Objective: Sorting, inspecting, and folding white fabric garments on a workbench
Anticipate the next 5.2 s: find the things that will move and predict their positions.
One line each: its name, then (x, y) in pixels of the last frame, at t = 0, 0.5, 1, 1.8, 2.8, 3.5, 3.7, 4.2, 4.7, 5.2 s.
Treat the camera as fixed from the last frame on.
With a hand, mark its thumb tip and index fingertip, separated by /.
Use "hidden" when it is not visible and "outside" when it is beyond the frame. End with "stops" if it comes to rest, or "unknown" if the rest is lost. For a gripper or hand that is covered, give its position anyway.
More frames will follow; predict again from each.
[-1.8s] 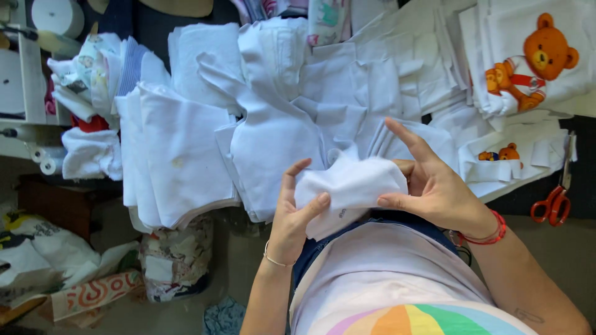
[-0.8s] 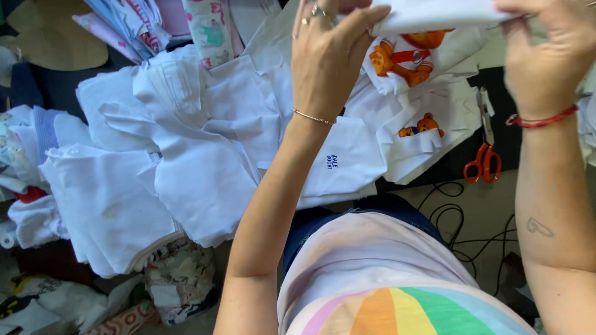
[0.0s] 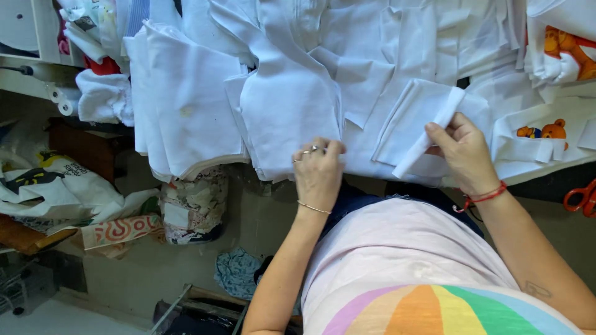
white fabric piece with blue lettering: (436, 126) (482, 96) (285, 103) (301, 105) (293, 103) (446, 160) (507, 116) outside (579, 4) (579, 4)
left hand: (341, 161)/(344, 151) (305, 157)/(317, 160) (275, 174)/(276, 172) (258, 85)/(244, 65) (262, 167)/(268, 171) (434, 124)/(417, 152) (538, 82)/(511, 52) outside (332, 151)/(329, 146) (319, 159)/(309, 153)
right hand: (428, 125)/(430, 123) (494, 85)/(516, 72) (275, 159)/(269, 167) (284, 151)/(277, 159) (282, 160)/(272, 157) (543, 159)/(589, 85) outside outside (423, 109)/(430, 110) (424, 113)/(433, 115)

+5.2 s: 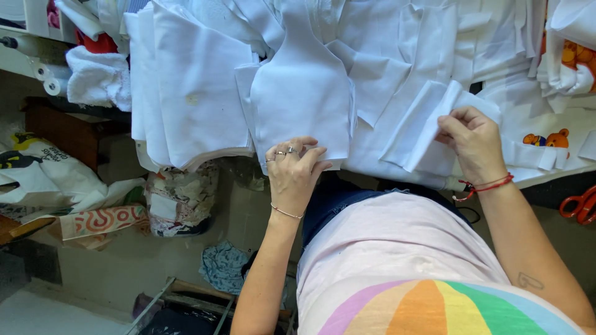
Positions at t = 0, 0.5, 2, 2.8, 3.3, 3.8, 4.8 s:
white fabric piece with blue lettering: (438, 126) (446, 131) (341, 103) (514, 169) outside outside outside
left hand: (331, 158)/(322, 152) (334, 142)/(337, 155) (331, 122)/(313, 84) (583, 202)/outside outside outside outside
right hand: (438, 117)/(448, 120) (463, 133)/(464, 127) (341, 133)/(353, 121) outside unknown

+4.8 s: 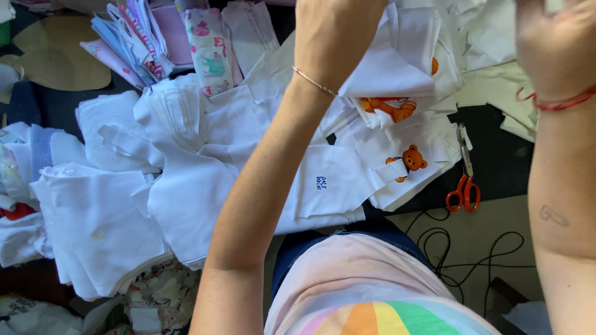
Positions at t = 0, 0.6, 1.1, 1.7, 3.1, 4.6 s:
white fabric piece with blue lettering: (400, 51) (384, 71) stops
white fabric piece with blue lettering: (333, 181) (326, 175) (309, 186) (185, 211) (127, 201) (216, 217)
left hand: (386, 12)/(388, 7) (245, 228)/(241, 228) (228, 228)/(234, 229) (160, 181)/(153, 154) (181, 258)/(173, 261) (208, 230)/(204, 216)

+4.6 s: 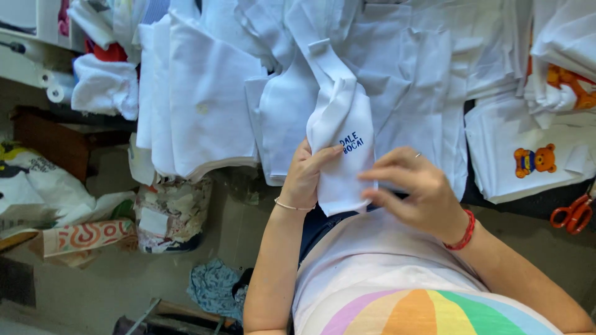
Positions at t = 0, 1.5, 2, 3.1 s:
white fabric piece with blue lettering: (343, 140) (425, 145) (435, 150) outside
left hand: (343, 148)/(339, 132) (391, 162)/(378, 149) (398, 156)/(391, 152) (591, 32)/outside
right hand: (363, 190)/(363, 177) (456, 143)/(458, 142) (469, 151)/(479, 147) outside

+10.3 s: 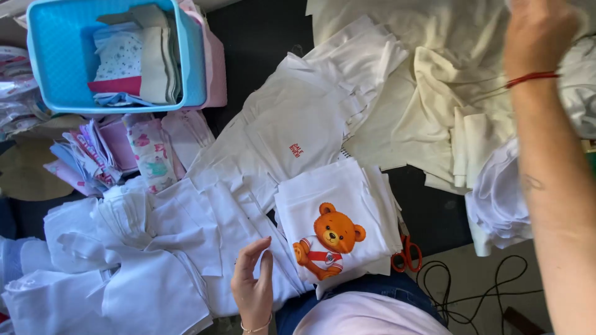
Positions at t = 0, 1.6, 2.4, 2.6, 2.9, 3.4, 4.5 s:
white fabric piece with red lettering: (296, 130) (217, 227) (80, 332) (126, 321) outside (275, 256) (442, 63)
left hand: (265, 254)/(268, 243) (152, 330)/(149, 332) (131, 329)/(134, 304) (141, 302)/(147, 289) outside/(191, 309) (250, 265)/(244, 244) (221, 276)/(217, 257)
right hand: outside/(526, 11) (230, 211)/(237, 199) outside (202, 315)/(204, 324) (249, 283)/(166, 308) (326, 244)/(333, 218) (454, 53)/(452, 41)

